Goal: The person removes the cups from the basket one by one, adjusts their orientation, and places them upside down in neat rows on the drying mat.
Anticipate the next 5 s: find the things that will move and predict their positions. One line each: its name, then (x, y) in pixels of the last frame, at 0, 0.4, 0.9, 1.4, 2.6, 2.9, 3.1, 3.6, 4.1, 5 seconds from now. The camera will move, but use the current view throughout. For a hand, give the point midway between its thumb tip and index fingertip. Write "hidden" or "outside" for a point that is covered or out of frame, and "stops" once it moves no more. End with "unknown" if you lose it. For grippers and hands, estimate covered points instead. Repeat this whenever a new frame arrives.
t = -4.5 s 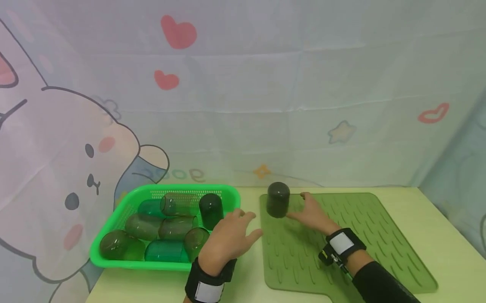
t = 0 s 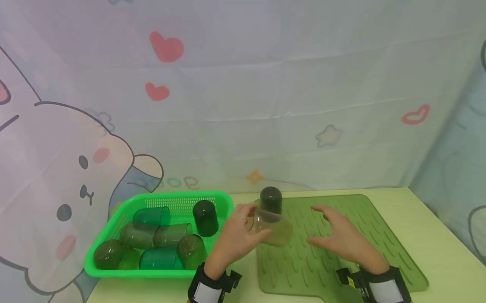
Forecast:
translucent pink plastic cup: (272, 228) (283, 233) (283, 234) (284, 235) (314, 198) stops
left hand: (270, 211) (282, 216) (288, 221) (283, 220) (275, 240) (275, 240) (275, 240) (277, 242) (271, 247) (233, 205)
right hand: (309, 215) (296, 223) (287, 230) (290, 230) (315, 196) (315, 196) (315, 194) (321, 196) (319, 217) (305, 224)

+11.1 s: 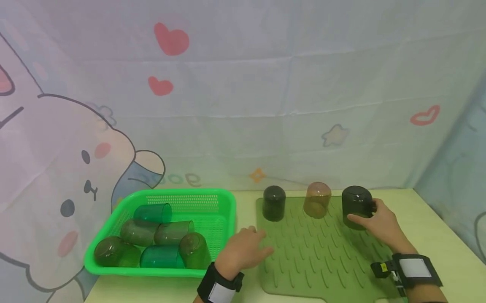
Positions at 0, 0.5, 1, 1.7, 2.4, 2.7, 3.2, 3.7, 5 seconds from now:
translucent amber plastic cup: (195, 251) (195, 251) (195, 251) (195, 251) (195, 251) (195, 251) (195, 251) (197, 251) (216, 215)
left hand: (274, 235) (277, 237) (275, 237) (277, 238) (269, 234) (249, 229) (219, 235) (211, 239) (223, 206)
right hand: (356, 203) (360, 198) (357, 197) (357, 199) (349, 212) (344, 213) (342, 214) stops

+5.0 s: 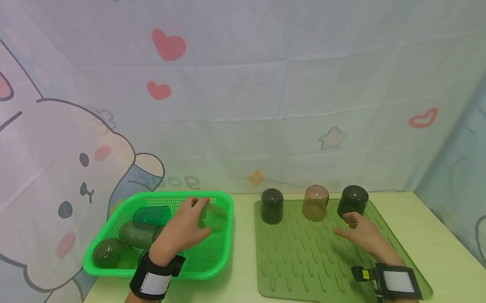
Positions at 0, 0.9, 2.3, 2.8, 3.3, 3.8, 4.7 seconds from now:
translucent amber plastic cup: (212, 217) (263, 220) (281, 236) (280, 237) (281, 234) (274, 230) (274, 231)
left hand: (220, 208) (264, 210) (284, 221) (278, 217) (261, 217) (255, 219) (251, 220)
right hand: (336, 216) (321, 219) (287, 231) (286, 232) (283, 227) (279, 222) (286, 219)

